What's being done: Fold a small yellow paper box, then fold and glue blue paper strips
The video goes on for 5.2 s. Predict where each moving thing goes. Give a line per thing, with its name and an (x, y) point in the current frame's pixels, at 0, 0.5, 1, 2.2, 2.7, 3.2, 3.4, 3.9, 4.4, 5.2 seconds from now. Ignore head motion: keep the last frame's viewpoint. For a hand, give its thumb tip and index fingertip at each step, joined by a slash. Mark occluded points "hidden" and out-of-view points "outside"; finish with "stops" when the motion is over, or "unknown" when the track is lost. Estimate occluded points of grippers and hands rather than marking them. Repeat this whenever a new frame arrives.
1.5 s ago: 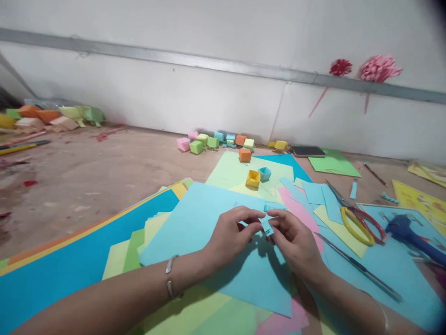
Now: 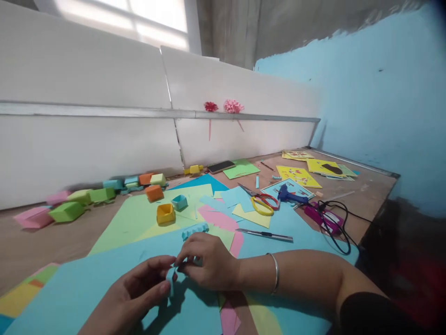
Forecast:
blue hot glue gun: (293, 196) (293, 196) (293, 196) hidden (240, 217) (231, 244) (229, 250) (223, 262) (224, 270) (228, 269)
left hand: (174, 274)/(171, 261) (177, 280)/(175, 269) (174, 283)/(169, 273) (173, 288)/(168, 278) (161, 294)/(158, 294) (150, 297)/(160, 294) (153, 296)/(160, 296) (153, 296)/(161, 295) (150, 299)/(162, 296) (146, 305)/(164, 296)
right hand: (178, 270)/(174, 269) (185, 274)/(172, 273) (187, 267)/(171, 268) unknown

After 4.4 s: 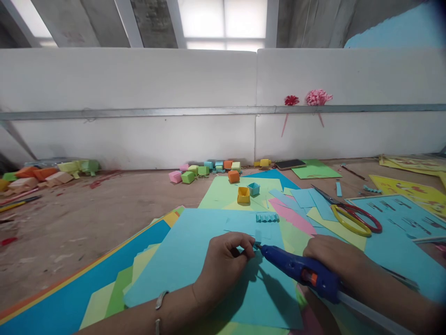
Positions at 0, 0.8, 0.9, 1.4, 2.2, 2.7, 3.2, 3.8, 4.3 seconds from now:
small blue paper strip: (257, 244) (257, 243) (257, 243) (258, 244) (258, 244) (259, 243) (260, 243) (263, 247) (278, 272)
blue hot glue gun: (305, 271) (307, 272) (307, 272) (309, 274) (310, 274) (322, 240) (323, 225) (319, 228) (304, 240)
left hand: (243, 259)/(254, 261) (240, 262)/(256, 262) (240, 261)/(255, 262) (239, 261)/(254, 262) (243, 257)/(253, 257) (249, 252)/(253, 250) (253, 252)/(250, 247) (259, 254)/(257, 236) (272, 276)/(273, 257)
right hand: (305, 277)/(312, 278) (306, 276)/(312, 278) (306, 276)/(312, 277) (307, 278)/(316, 281) (307, 275)/(316, 281) (308, 249)/(314, 254) (304, 243)/(305, 249) (300, 242)/(303, 251) (288, 270)/(284, 264)

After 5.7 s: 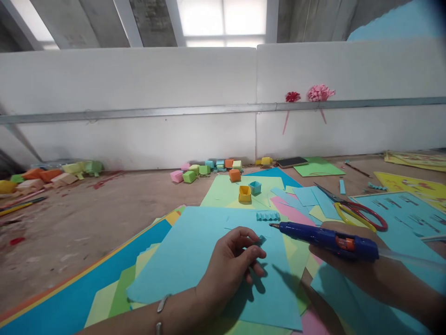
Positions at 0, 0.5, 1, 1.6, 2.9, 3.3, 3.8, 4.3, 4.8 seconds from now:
small blue paper strip: (261, 241) (260, 240) (286, 278) (290, 288) (267, 252) (264, 251) (266, 255) (265, 252) (261, 250)
blue hot glue gun: (332, 241) (321, 247) (316, 249) (302, 244) (327, 279) (318, 285) (331, 239) (387, 185) (398, 190)
left hand: (266, 245)/(256, 244) (265, 242)/(257, 238) (283, 281)/(280, 283) (277, 287)/(286, 299) (266, 261)/(262, 259) (269, 259)/(258, 254) (269, 258)/(260, 258) (270, 256)/(266, 254) (271, 263)/(266, 247)
right hand: (310, 244)/(328, 256) (306, 250)/(319, 260) (293, 270)/(292, 278) (290, 284)/(297, 285) (311, 270)/(332, 282) (319, 252)/(322, 266) (318, 237)/(324, 246) (359, 185)/(366, 187) (397, 196)/(404, 190)

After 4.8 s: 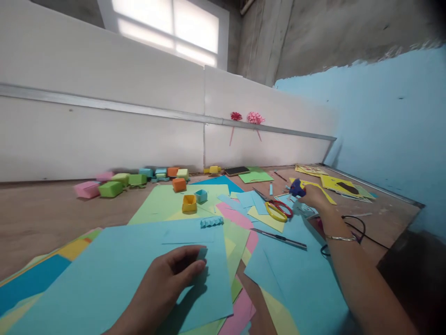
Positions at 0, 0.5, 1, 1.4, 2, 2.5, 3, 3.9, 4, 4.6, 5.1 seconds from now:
blue hot glue gun: (298, 189) (303, 207) stops
left hand: (211, 261)/(208, 250) (202, 265)/(204, 242) (196, 254)/(196, 243) (203, 264)/(204, 257) (202, 254)/(200, 255) (200, 255)/(200, 255) (199, 259)/(199, 245) (199, 258)/(202, 253) (199, 261)/(201, 261) (199, 260)/(203, 255) (199, 262)/(203, 258)
right hand: (298, 193)/(301, 189) (222, 237)/(219, 232) (206, 248)/(209, 252) (207, 248)/(207, 245) (207, 248)/(206, 240) (209, 251)/(207, 255) (208, 253)/(209, 258) (216, 263)/(208, 254) (216, 260)/(210, 256) (215, 263)/(205, 258) (213, 257)/(208, 258)

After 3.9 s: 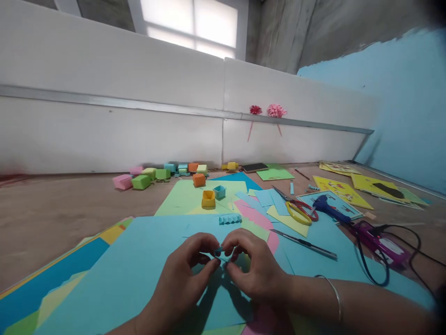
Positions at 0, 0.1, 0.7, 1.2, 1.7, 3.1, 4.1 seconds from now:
small blue paper strip: (222, 254) (222, 254) (221, 259) (223, 256) (219, 258) (202, 235) (201, 235)
scissors with red and yellow handles: (291, 205) (291, 205) (291, 205) (291, 205) (291, 205) (276, 208) (235, 256)
left hand: (215, 259)/(218, 253) (215, 261)/(217, 262) (215, 260)/(220, 255) (215, 262)/(219, 258) (218, 263)/(222, 256) (206, 236)/(200, 226) (208, 235)/(196, 233)
right hand: (232, 265)/(224, 256) (232, 263)/(226, 257) (232, 265)/(221, 259) (229, 258)/(224, 259) (227, 263)/(220, 263) (259, 224)/(254, 198) (231, 276)/(225, 258)

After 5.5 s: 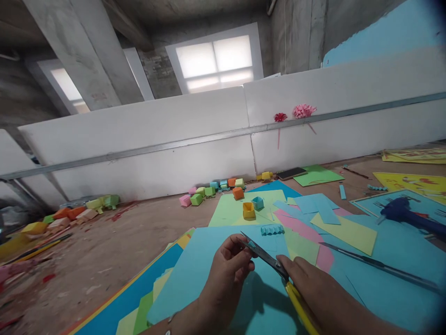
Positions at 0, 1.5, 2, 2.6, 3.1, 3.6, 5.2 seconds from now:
small blue paper strip: (249, 246) (251, 250) (253, 253) (265, 269) (273, 275) (271, 273) (269, 268)
scissors with red and yellow handles: (282, 271) (282, 275) (283, 274) (333, 212) stops
left hand: (257, 248)/(247, 242) (262, 252)/(249, 247) (261, 251)/(245, 253) (261, 272)/(265, 266) (276, 287)/(268, 258) (275, 271)/(274, 266) (278, 281)/(269, 268)
right hand: (298, 301)/(273, 261) (299, 302)/(274, 264) (291, 289)/(275, 269) (303, 230)/(296, 225) (285, 272)/(280, 282) (279, 277)/(277, 280) unknown

